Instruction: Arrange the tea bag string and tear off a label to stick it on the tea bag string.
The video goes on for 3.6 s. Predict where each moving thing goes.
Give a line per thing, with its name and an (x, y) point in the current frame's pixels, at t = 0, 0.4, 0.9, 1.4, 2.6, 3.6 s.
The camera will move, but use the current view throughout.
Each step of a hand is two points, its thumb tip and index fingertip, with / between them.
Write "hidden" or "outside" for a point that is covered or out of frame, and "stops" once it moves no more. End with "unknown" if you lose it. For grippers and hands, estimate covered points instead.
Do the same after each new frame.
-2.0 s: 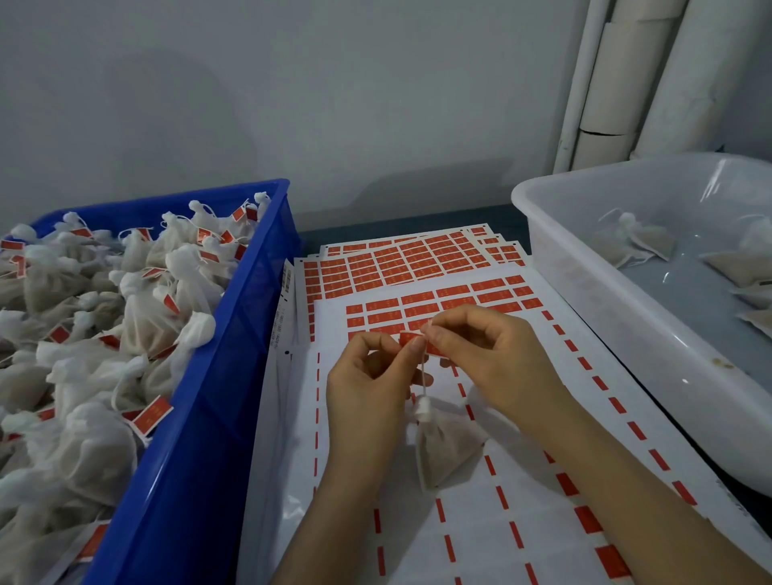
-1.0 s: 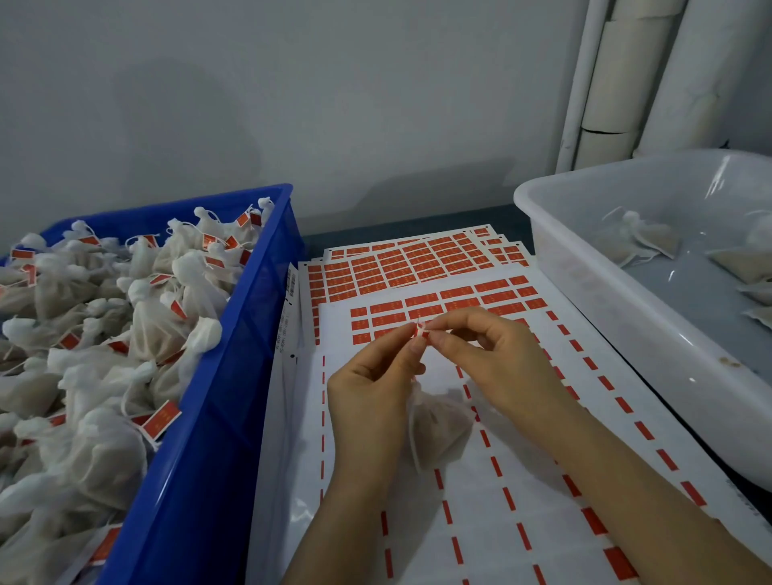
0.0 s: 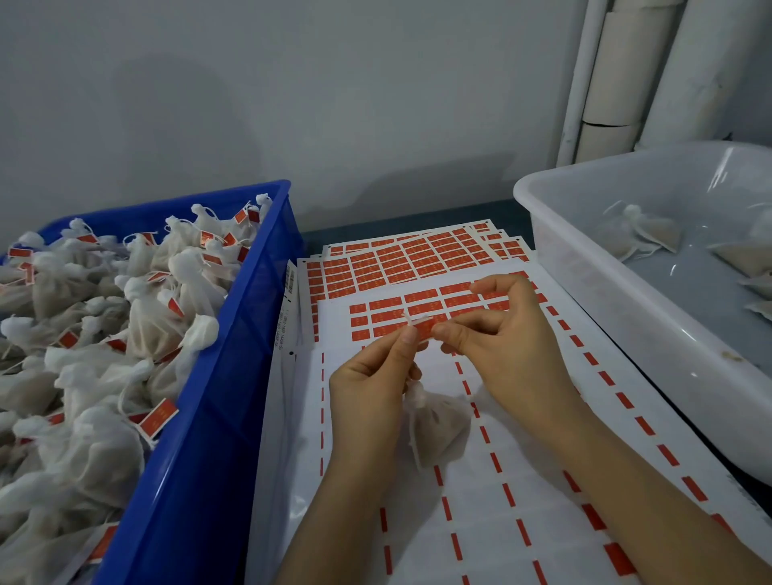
white drawstring tea bag: (435, 425) (435, 424) (436, 424) (437, 425) (438, 425) (443, 381)
small red label: (427, 328) (427, 330) (417, 327) (425, 332) (415, 347) (488, 289)
left hand: (412, 331)/(425, 326) (417, 332)/(433, 327) (410, 329)/(407, 321) (414, 330)/(415, 317) (398, 337)/(415, 343) (465, 361)/(455, 341)
right hand: (431, 325)/(468, 285) (429, 326)/(468, 303) (420, 335)/(426, 325) (433, 325)/(436, 318) (404, 352)/(412, 352) (477, 285)/(471, 285)

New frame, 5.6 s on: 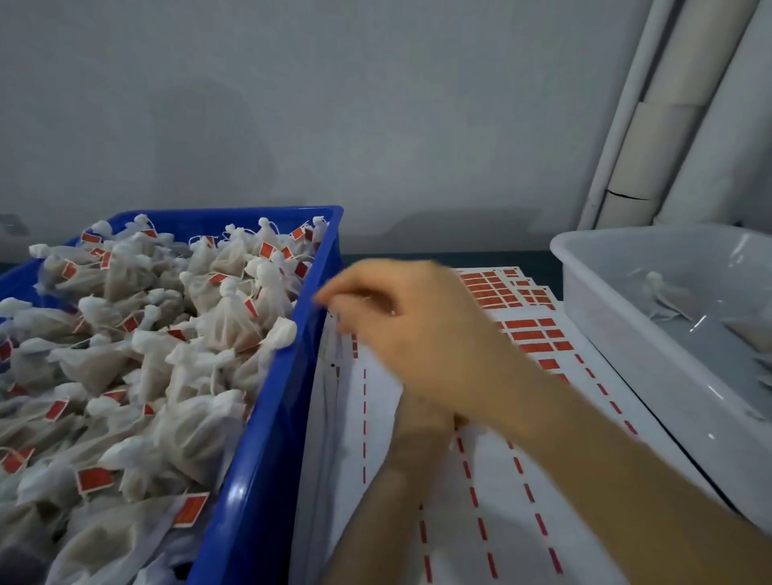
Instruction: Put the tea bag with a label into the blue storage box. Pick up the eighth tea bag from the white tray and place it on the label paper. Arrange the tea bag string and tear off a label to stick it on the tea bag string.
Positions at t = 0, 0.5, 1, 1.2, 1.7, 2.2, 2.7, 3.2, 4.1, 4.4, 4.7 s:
white drawstring tea bag: hidden outside outside outside (734, 340) (563, 333) (521, 368) (510, 395) (504, 399) (498, 389) (502, 391)
right hand: (328, 296)/(306, 302) (766, 449)/(761, 410) outside outside (741, 295)/(756, 331) (567, 273)/(554, 268) (513, 339)/(519, 338) (520, 366)/(526, 367) (552, 332)/(560, 333) (554, 334)/(540, 334) (545, 335)/(530, 343)

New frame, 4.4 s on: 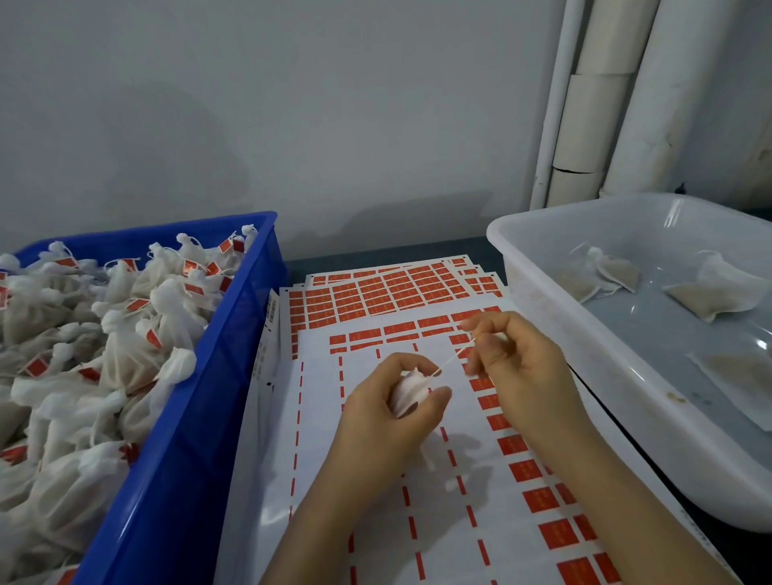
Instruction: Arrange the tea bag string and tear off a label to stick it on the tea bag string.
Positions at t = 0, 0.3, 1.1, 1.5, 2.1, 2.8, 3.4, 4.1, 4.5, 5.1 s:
white drawstring tea bag: (413, 398) (417, 399) (406, 390) (411, 381) (394, 391) (399, 397) (391, 384) (407, 411) (425, 423) (414, 448)
left hand: (450, 386)/(439, 369) (456, 385)/(446, 384) (402, 387)/(403, 389) (424, 385)/(437, 395) (407, 366)/(417, 384) (399, 376)/(389, 345) (373, 362)/(382, 366) (389, 366)/(412, 378) (420, 379)/(440, 390) (400, 367)/(412, 375)
right hand: (472, 331)/(461, 331) (468, 331)/(452, 341) (410, 391)/(419, 382) (430, 371)/(431, 355) (400, 400)/(401, 379) (401, 419)/(399, 407) (399, 425)/(403, 405) (411, 386)/(410, 381) (417, 373)/(408, 353) (418, 371)/(405, 359)

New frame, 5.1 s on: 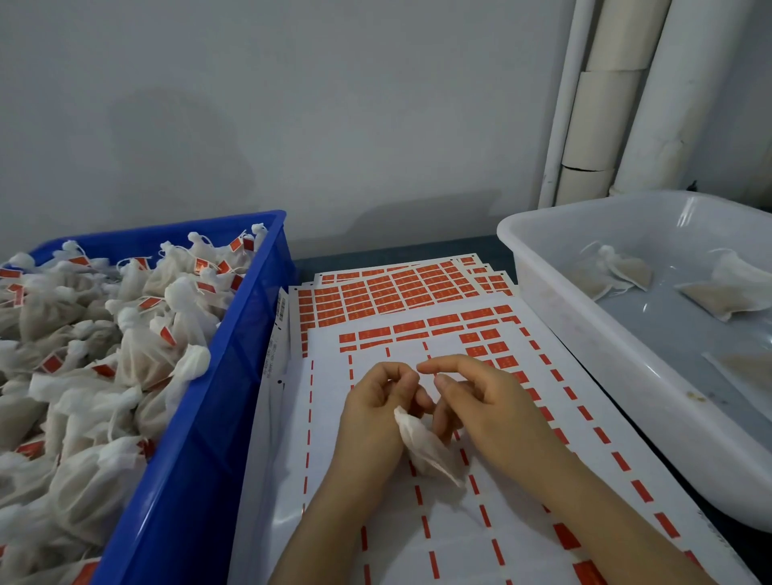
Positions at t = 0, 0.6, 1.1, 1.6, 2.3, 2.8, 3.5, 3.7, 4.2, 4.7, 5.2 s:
white drawstring tea bag: (428, 447) (432, 440) (454, 409) (447, 406) (421, 415) (402, 396) (436, 428) (445, 440) (432, 438) (437, 442) (435, 401)
left hand: (412, 365)/(425, 374) (404, 368)/(412, 369) (441, 382)/(471, 454) (418, 365)/(468, 396) (401, 393)/(401, 417) (385, 358)/(392, 410) (423, 375)/(439, 396) (436, 393)/(445, 399) (411, 376)/(425, 386) (423, 372)/(435, 371) (468, 397)/(444, 361)
right hand: (431, 369)/(418, 358) (418, 428)/(436, 420) (460, 389)/(462, 391) (444, 464)/(445, 468) (422, 418)/(429, 425) (408, 425)/(407, 413) (428, 383)/(421, 370) (440, 377)/(424, 386) (431, 376)/(414, 368) (427, 380)/(424, 383) (441, 375)/(429, 383)

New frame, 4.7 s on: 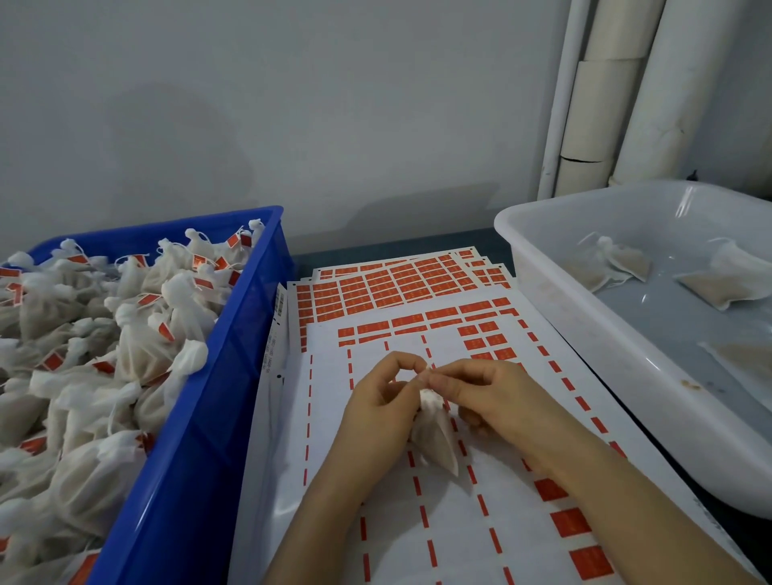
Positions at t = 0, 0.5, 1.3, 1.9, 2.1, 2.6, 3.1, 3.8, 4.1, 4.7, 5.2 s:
white drawstring tea bag: (434, 433) (432, 393) (423, 391) (468, 448) (461, 469) (456, 474) (453, 468) (457, 462) (458, 455) (443, 439) (441, 435)
small red label: hidden hidden hidden hidden hidden hidden hidden hidden (496, 320) (466, 271) (414, 326)
left hand: (420, 365)/(433, 363) (466, 389)/(441, 354) (456, 385)/(434, 339) (442, 365)/(470, 372) (465, 378)/(476, 390) (458, 376)/(458, 387) (458, 376)/(459, 386) (450, 367)/(461, 380) (442, 366)/(455, 364) (411, 350)/(421, 343) (388, 341)/(393, 327)
right hand: (424, 372)/(421, 375) (438, 368)/(427, 375) (489, 342)/(479, 324) (471, 333)/(457, 324) (443, 360)/(437, 351) (451, 330)/(468, 307) (445, 331)/(449, 321) (457, 315)/(457, 325) (488, 293)/(483, 304) (462, 280)/(473, 263) (421, 321)/(407, 304)

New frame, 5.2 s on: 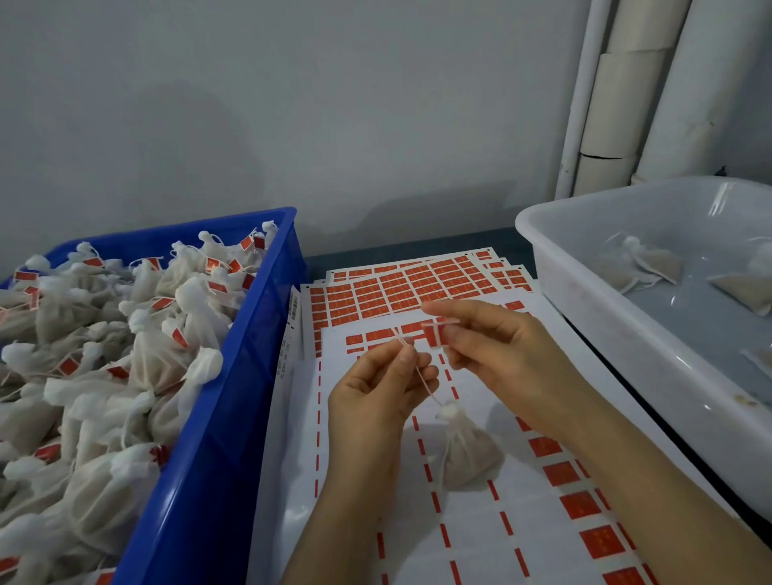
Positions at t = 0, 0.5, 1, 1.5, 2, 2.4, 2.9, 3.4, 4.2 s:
white drawstring tea bag: (467, 450) (469, 448) (468, 449) (454, 448) (432, 443) (435, 443) (432, 441) (431, 442) (426, 445)
small red label: (438, 334) (419, 355) (424, 355) (431, 362) (425, 355) (433, 358) (413, 345) (412, 349) (393, 365)
left hand: (410, 349)/(413, 334) (421, 355)/(425, 337) (439, 361)/(445, 346) (430, 358)/(438, 355) (422, 359)/(415, 340) (427, 365)/(428, 339) (397, 345)/(407, 339) (395, 344)/(404, 340) (381, 356)/(380, 361)
right hand: (445, 328)/(430, 310) (422, 345)/(429, 299) (428, 338)/(430, 314) (432, 334)/(439, 336) (427, 336)/(434, 334) (430, 340)/(427, 331) (420, 352)/(415, 330) (422, 351)/(418, 342) (386, 407)/(395, 394)

